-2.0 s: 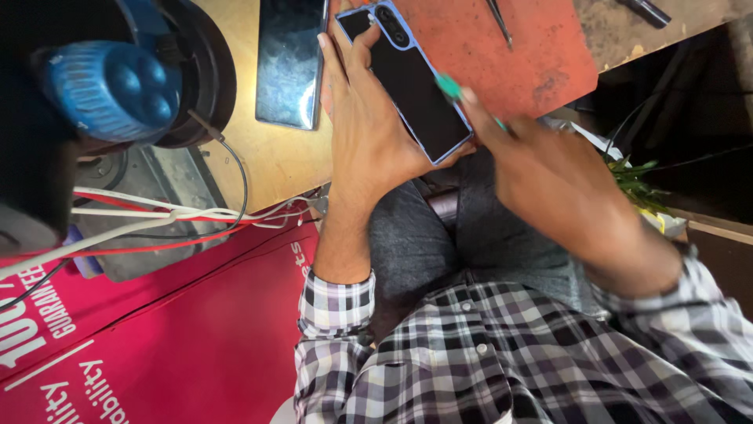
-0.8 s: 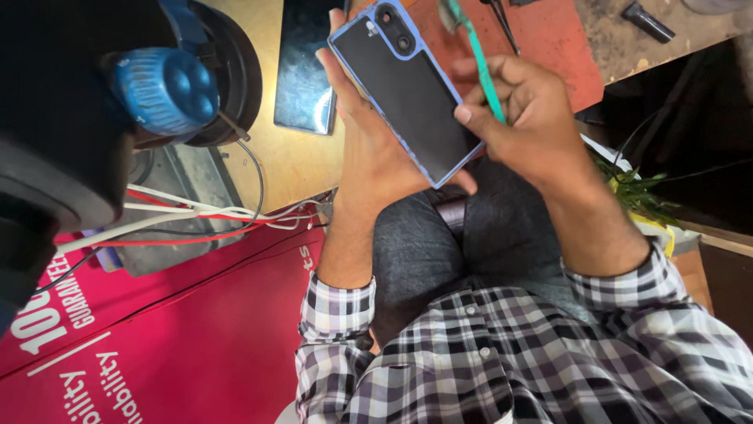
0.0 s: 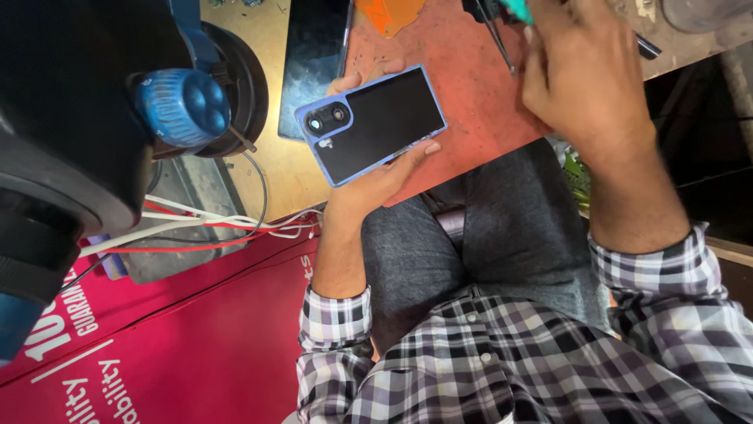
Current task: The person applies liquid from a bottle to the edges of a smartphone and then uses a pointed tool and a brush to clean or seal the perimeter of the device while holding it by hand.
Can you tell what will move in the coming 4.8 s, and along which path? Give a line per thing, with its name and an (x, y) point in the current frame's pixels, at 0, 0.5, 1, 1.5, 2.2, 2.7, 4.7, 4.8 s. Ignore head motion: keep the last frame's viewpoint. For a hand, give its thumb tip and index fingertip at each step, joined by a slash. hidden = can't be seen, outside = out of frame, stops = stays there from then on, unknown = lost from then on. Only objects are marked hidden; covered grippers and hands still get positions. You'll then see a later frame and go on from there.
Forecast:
green toothbrush: (515, 8) (592, 48) stops
stained white nozzle bottle: hidden hidden (507, 30) (513, 118) (523, 141) (553, 175) hidden hidden
left hand: (440, 147)/(376, 82) (438, 154)/(365, 91) (438, 159)/(370, 98) (437, 157)/(372, 93) (438, 158)/(374, 95) (438, 156)/(373, 97) (442, 151)/(372, 86) (443, 153)/(374, 88)

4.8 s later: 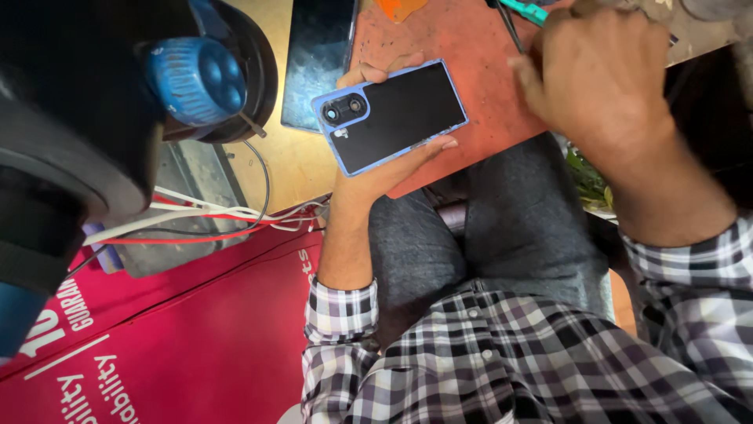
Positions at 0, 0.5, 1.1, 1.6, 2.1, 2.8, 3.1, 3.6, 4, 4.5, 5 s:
dark pointed metal tweezers: (509, 24) (562, 43) (550, 113) (535, 139) (533, 154) (533, 151) (526, 155) (514, 149) (566, 95) (523, 141) (523, 146)
left hand: (459, 140)/(389, 69) (455, 147)/(389, 82) (457, 145)/(391, 81) (455, 142)/(392, 80) (460, 140)/(396, 80) (461, 141)/(398, 80) (461, 141)/(398, 78) (460, 142)/(398, 82) (465, 142)/(402, 81) (464, 137)/(400, 83) (467, 137)/(404, 78)
right hand: (525, 53)/(552, 48) (546, 49)/(566, 38) (531, 109)/(521, 86) (506, 123)/(512, 103) (504, 135)/(506, 125) (502, 132)/(509, 124) (498, 139)/(504, 131) (490, 135)/(498, 127) (549, 86)/(580, 51) (514, 138)/(499, 114) (510, 137)/(495, 118)

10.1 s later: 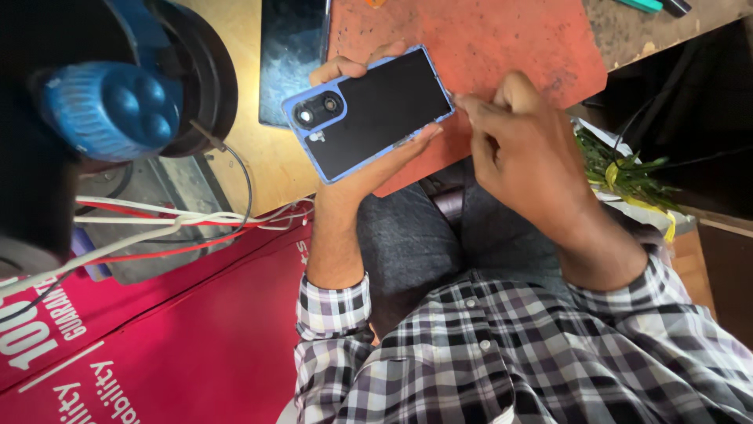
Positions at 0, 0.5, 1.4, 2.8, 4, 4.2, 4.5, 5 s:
dark pointed metal tweezers: (487, 138) (488, 141) (486, 138) (475, 120) (453, 92) (451, 95) (469, 100) (474, 102)
right hand: (474, 123)/(458, 99) (477, 128)/(458, 103) (471, 122)/(454, 102) (466, 107)/(450, 84) (447, 85)/(431, 55) (443, 85)/(425, 58) (455, 89)/(442, 72) (461, 90)/(445, 71)

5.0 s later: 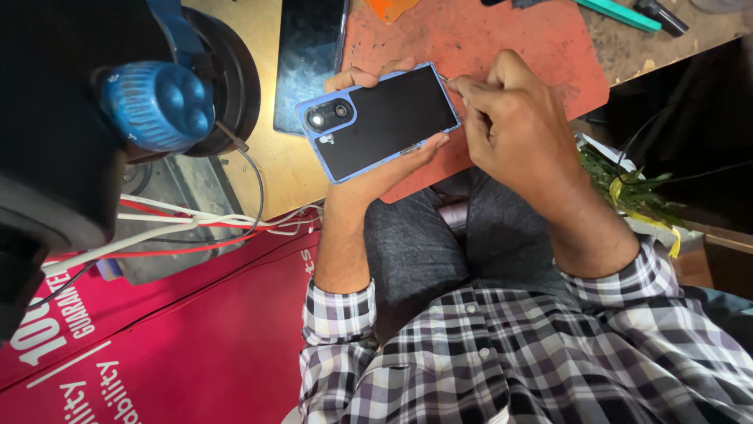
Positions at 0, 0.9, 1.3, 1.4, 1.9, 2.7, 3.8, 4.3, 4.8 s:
dark pointed metal tweezers: (481, 115) (469, 105) (466, 106) (466, 108) (465, 108) (465, 111) (481, 112) (484, 118) (472, 112)
right hand: (470, 103)/(455, 86) (457, 97)/(440, 75) (455, 94)/(436, 70) (453, 96)/(435, 74) (454, 97)/(437, 72) (457, 101)/(438, 73) (473, 105)/(453, 83) (467, 103)/(461, 94) (466, 105)/(455, 87)

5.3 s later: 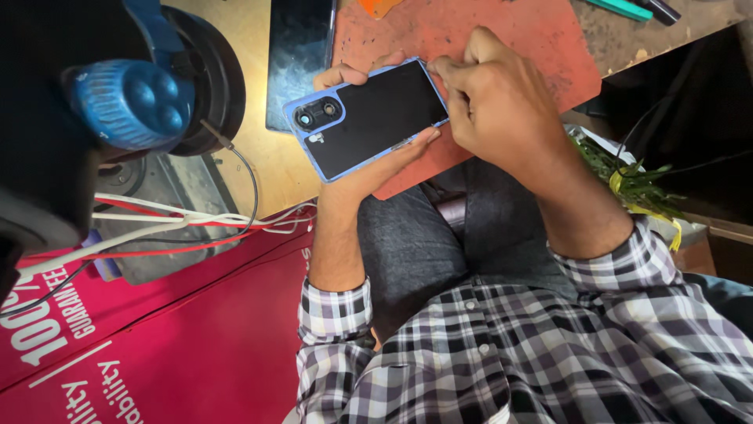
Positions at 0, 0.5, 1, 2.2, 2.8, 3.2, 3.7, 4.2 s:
dark pointed metal tweezers: (460, 97) (457, 96) (488, 149) (481, 145) (479, 134) stops
right hand: (452, 88)/(445, 76) (446, 88)/(432, 70) (471, 134)/(458, 116) (469, 135)/(454, 114) (466, 120)/(454, 106) (464, 122)/(454, 109) (463, 118)/(452, 100) (467, 119)/(451, 101)

